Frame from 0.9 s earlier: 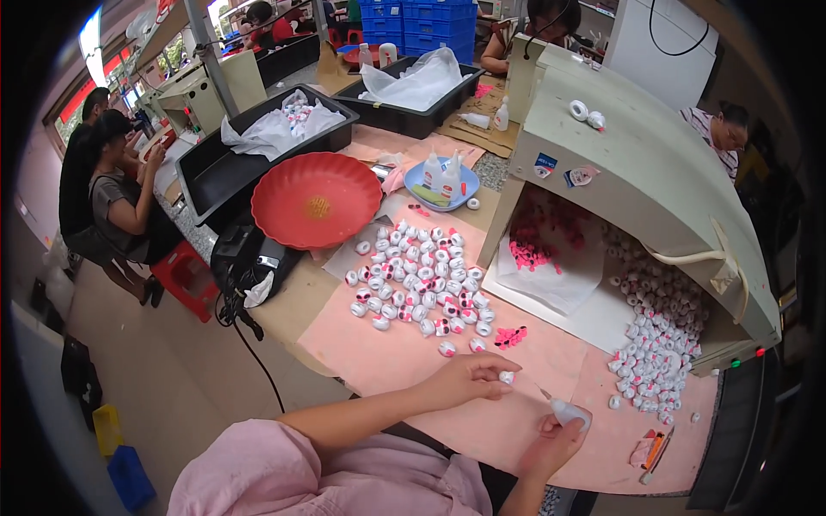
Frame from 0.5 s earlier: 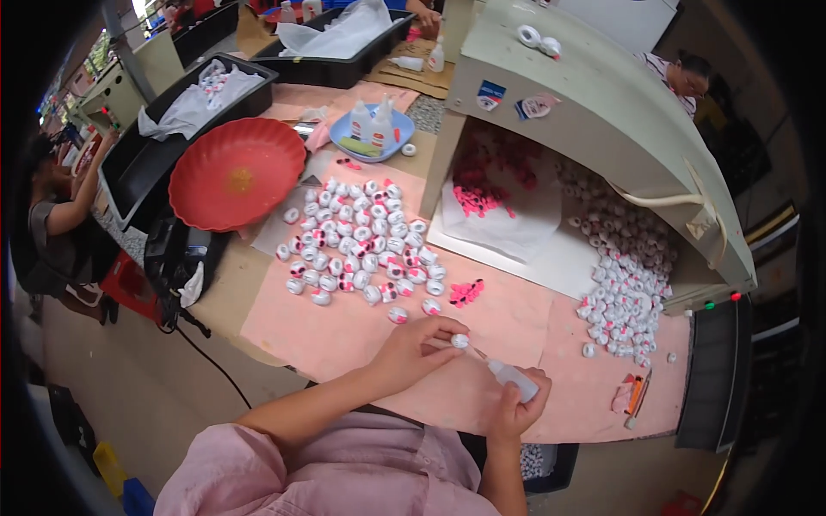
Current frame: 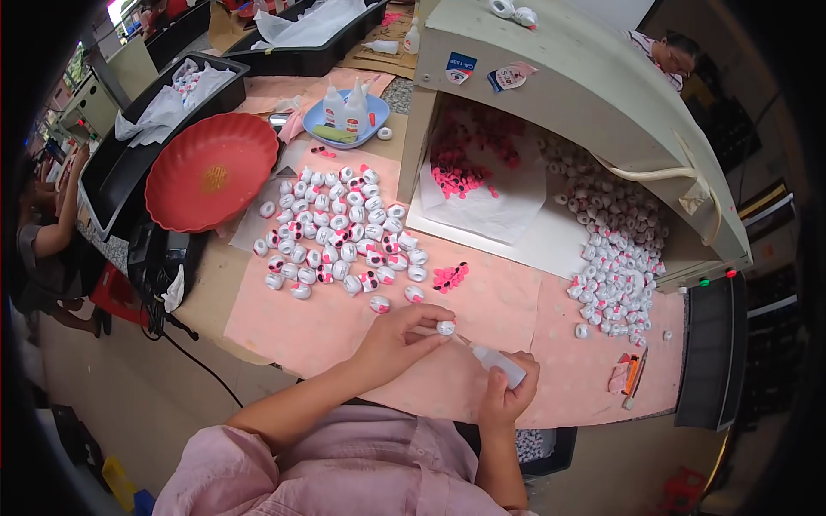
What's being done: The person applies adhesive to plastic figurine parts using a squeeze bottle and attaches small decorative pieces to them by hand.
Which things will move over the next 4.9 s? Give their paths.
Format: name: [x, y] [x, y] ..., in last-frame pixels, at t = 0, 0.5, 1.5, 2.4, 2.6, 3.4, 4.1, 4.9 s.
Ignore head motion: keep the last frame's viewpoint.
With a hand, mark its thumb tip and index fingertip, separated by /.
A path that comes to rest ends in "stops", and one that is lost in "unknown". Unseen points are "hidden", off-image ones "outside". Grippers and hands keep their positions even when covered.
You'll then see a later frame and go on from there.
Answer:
translucent glue squeeze bottle: [499, 365] [497, 365] [499, 364] [507, 354] [504, 321] [504, 348] [490, 347] [486, 352]
tiny pink sunglasses piece: hidden hidden hidden hidden hidden [470, 332] [449, 335] [452, 345]
right hand: [495, 367]/[503, 360] [494, 366]/[502, 359] [495, 364]/[503, 359] [498, 352]/[507, 353] [484, 313]/[497, 310] [477, 336]/[482, 331] [458, 343]/[462, 341] [451, 349]/[458, 336]

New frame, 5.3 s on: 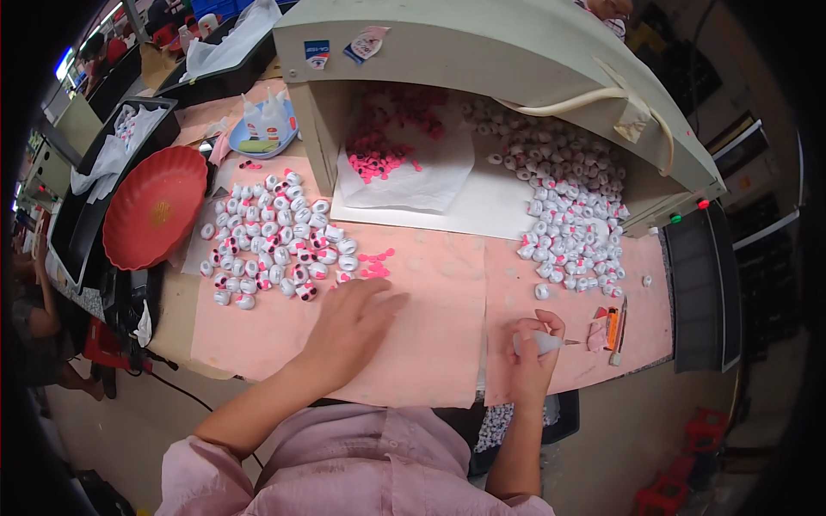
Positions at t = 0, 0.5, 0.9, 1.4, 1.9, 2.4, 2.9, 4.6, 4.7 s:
translucent glue squeeze bottle: [538, 343] [556, 340] [483, 341] [464, 347] [460, 351] [467, 349] [467, 348] [462, 301] [463, 301]
white figurine head with pink bow: [542, 292] [536, 292] [398, 311] [400, 316] [401, 318] [402, 317] [399, 316] [423, 357] [424, 358]
left hand: [391, 321]/[409, 300] [527, 304]/[542, 285] [399, 321]/[405, 298] [400, 330]/[402, 303] [399, 332]/[403, 307] [400, 332]/[400, 307] [398, 332]/[398, 307] [419, 368]/[431, 342] [419, 368]/[431, 344]
right hand: [521, 328]/[533, 315] [550, 333]/[548, 325] [493, 335]/[489, 335] [460, 347]/[470, 339] [457, 350]/[466, 343] [464, 348]/[472, 343] [465, 346]/[473, 343] [444, 303]/[442, 288] [441, 303]/[441, 288]

